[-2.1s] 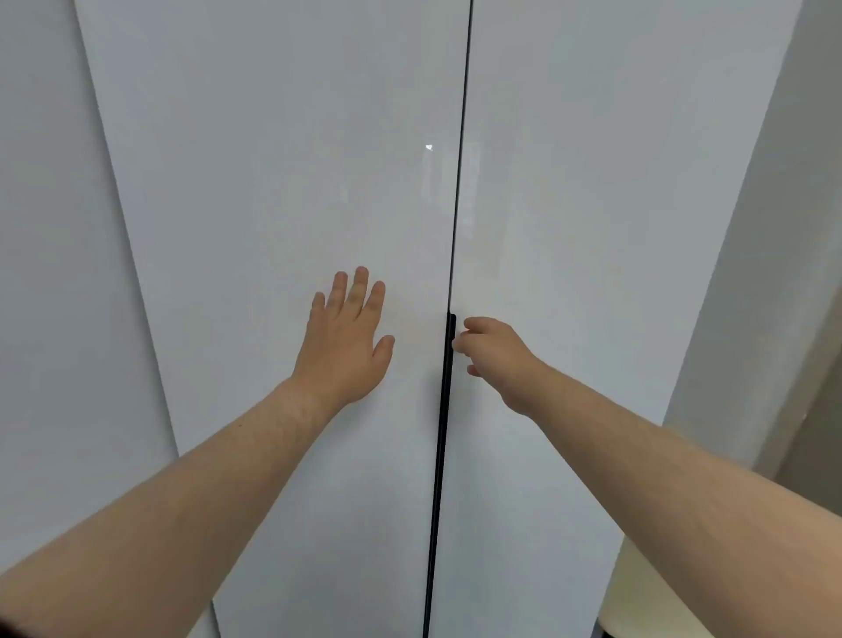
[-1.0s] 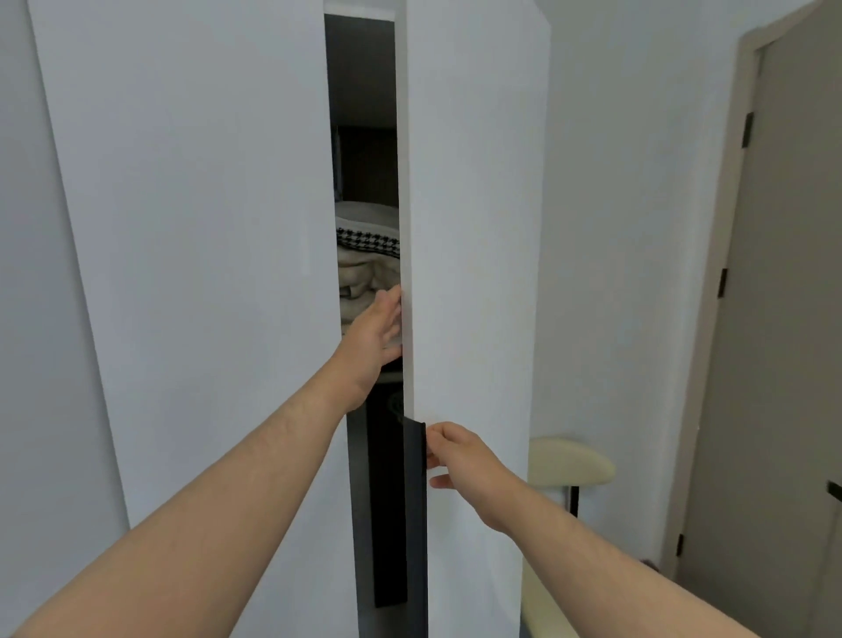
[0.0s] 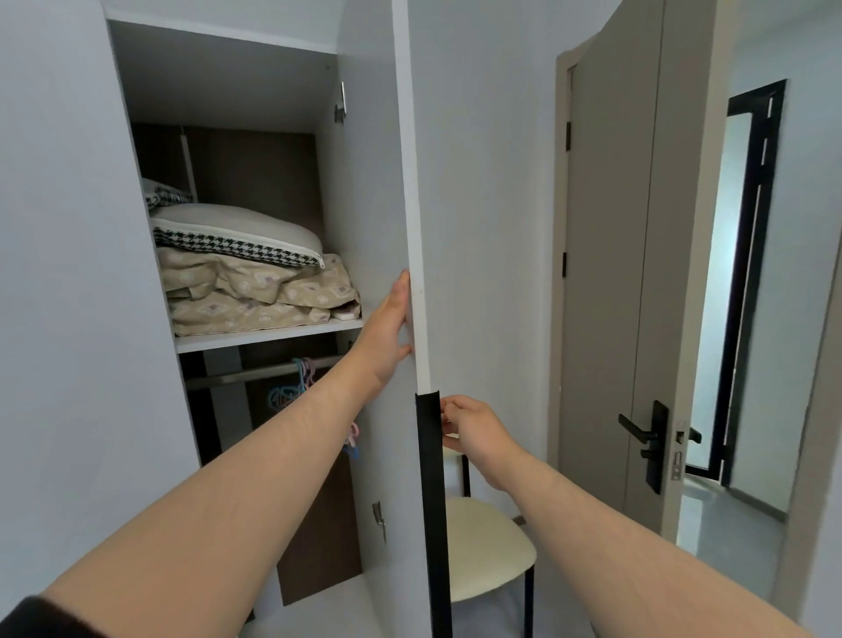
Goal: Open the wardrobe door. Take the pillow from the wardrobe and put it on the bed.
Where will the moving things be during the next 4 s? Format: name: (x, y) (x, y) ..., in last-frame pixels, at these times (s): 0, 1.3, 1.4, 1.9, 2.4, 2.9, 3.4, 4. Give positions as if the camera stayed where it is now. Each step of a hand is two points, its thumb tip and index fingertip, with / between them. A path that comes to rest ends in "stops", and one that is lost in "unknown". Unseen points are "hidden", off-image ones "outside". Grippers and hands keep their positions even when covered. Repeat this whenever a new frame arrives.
white wardrobe door with black handle: (392, 381) (458, 307) stops
plain white wardrobe door: (86, 368) (86, 368) (86, 368) (86, 368) (24, 341) outside outside outside
left hand: (402, 276)/(415, 265) (69, 348)/(20, 307) (82, 351)/(30, 312) (179, 329)/(123, 291) (157, 341)/(100, 294) (53, 376)/outside outside outside
right hand: (447, 412)/(426, 415) (201, 363)/(193, 333) (193, 359)/(189, 330) (222, 364)/(218, 326) (223, 364)/(220, 327) (25, 242)/outside outside outside

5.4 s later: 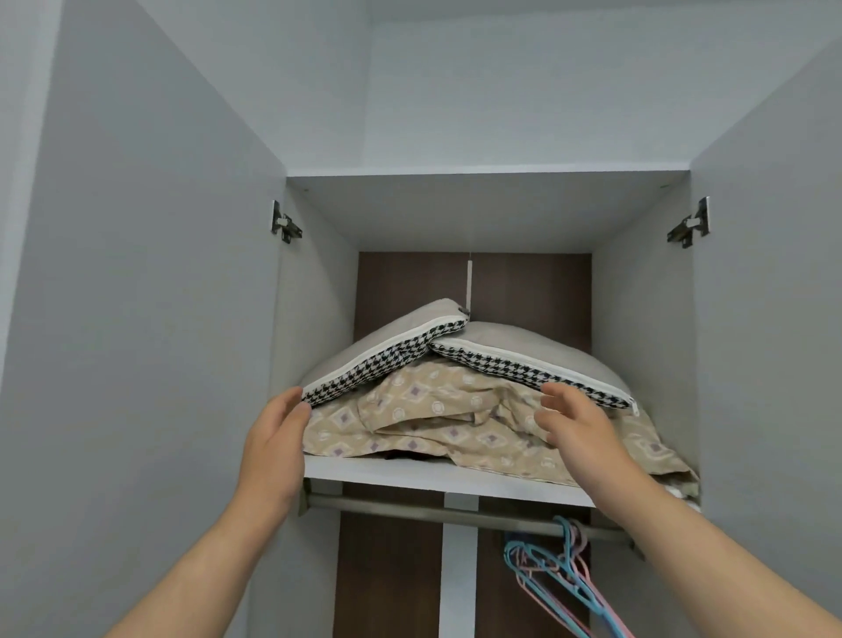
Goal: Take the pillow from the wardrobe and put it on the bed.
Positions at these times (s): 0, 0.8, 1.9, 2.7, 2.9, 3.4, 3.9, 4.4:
grey pillow with houndstooth trim: (385, 350) (383, 345) (395, 359) (459, 355) (490, 391) (506, 447) outside hidden
left hand: (304, 405)/(308, 383) (327, 341)/(319, 334) (348, 346)/(333, 359) (394, 334)/(381, 347) (417, 367)/(399, 374) (415, 407)/(395, 427) (498, 567)/(477, 590) unknown
right hand: (535, 412)/(531, 383) (416, 331)/(429, 313) (412, 315)/(439, 304) (500, 319)/(536, 319) (548, 351)/(590, 354) (592, 392)/(648, 393) outside unknown

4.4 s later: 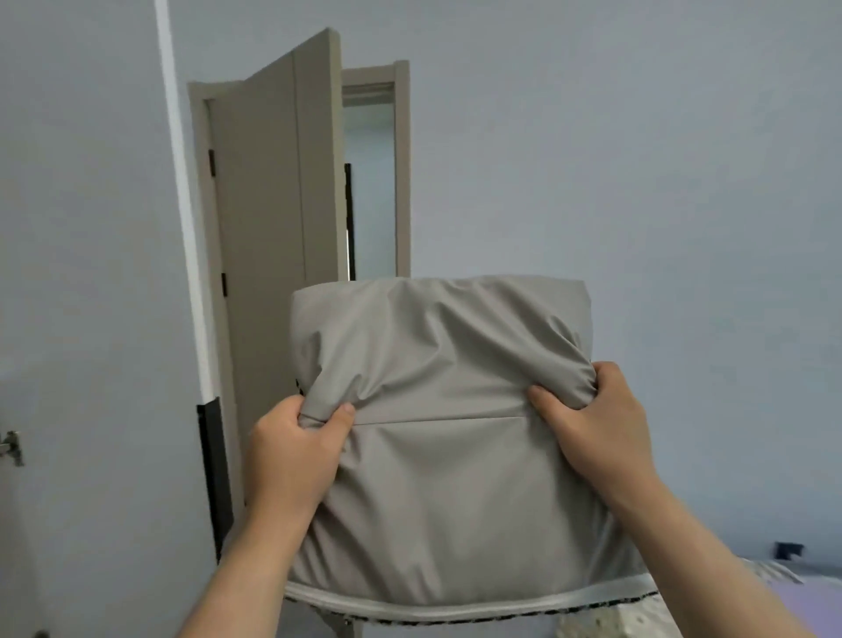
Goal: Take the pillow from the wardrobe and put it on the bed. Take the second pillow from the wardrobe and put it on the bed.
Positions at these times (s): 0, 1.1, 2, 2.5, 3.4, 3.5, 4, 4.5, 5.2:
grey pillow with houndstooth trim: (445, 441) outside outside outside hidden hidden hidden hidden hidden
left hand: (353, 402)/(331, 426) outside outside outside unknown
right hand: (533, 387)/(569, 383) outside outside outside unknown

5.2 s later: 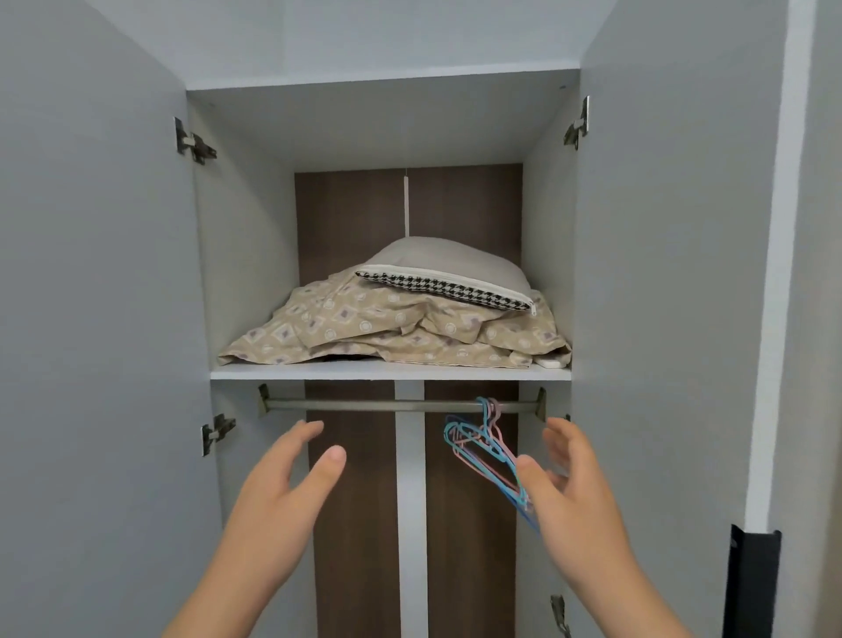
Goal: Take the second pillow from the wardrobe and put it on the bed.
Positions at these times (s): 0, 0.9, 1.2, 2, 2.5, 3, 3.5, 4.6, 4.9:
grey pillow with houndstooth trim: (445, 272) (445, 272) (445, 272) (446, 287) (443, 269) (431, 276) (454, 402) outside outside
left hand: (335, 446)/(328, 414) (391, 274)/(379, 252) (417, 231)/(398, 219) (429, 267)/(407, 272) (415, 252)/(396, 260) (387, 268)/(366, 276) (387, 388)/(358, 392) outside outside
right hand: (518, 458)/(538, 415) (461, 296)/(480, 277) (480, 249)/(501, 242) (472, 281)/(504, 286) (473, 270)/(500, 275) (467, 287)/(495, 281) (503, 423)/(551, 414) outside unknown

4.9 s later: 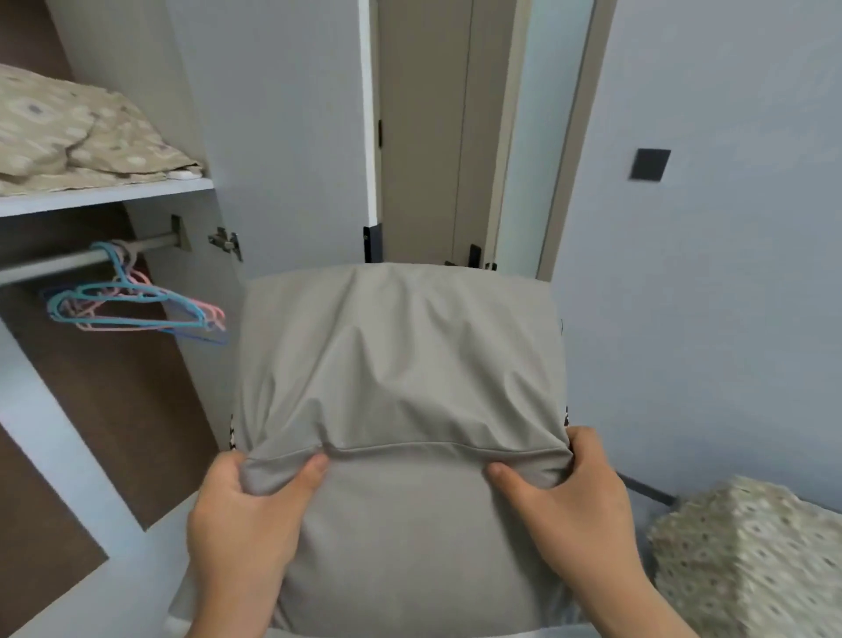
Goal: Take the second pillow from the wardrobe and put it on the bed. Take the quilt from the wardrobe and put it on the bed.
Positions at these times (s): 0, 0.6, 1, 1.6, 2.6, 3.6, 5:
grey pillow with houndstooth trim: (401, 450) (786, 504) outside outside outside outside hidden
left hand: (325, 451)/(278, 470) (744, 468)/(687, 455) outside outside outside unknown
right hand: (490, 471)/(539, 455) outside outside outside outside unknown

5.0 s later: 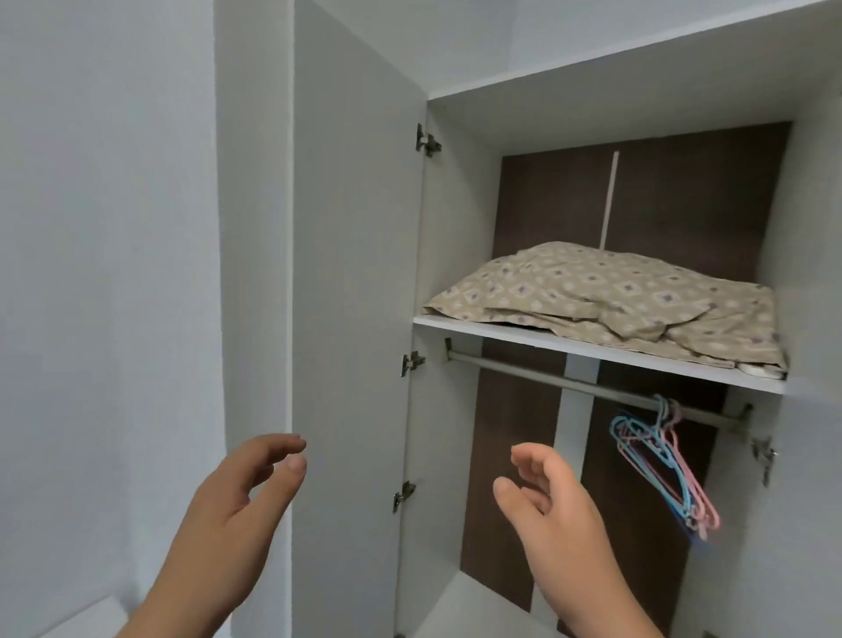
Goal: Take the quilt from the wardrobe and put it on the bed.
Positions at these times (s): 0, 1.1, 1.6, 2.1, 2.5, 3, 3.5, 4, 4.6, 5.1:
beige diamond-patterned quilt: (625, 292) (625, 292) (625, 292) (625, 292) (629, 288) (621, 296) (610, 297) (606, 266) (547, 370) (473, 500)
left hand: (288, 468)/(307, 435) (531, 334)/(532, 325) (571, 266)/(564, 254) (601, 239)/(583, 236) (582, 246)/(551, 248) (581, 261)/(554, 261) (568, 257)/(549, 263) (550, 231)/(533, 238) (459, 306)/(445, 308) (421, 408)/(406, 412)
right hand: (493, 480)/(504, 454) (638, 372)/(660, 359) (667, 289)/(700, 276) (677, 266)/(716, 261) (698, 271)/(737, 294) (679, 286)/(712, 304) (678, 283)/(716, 296) (688, 235)/(728, 240) (634, 340)/(678, 358) (554, 506)/(590, 549)

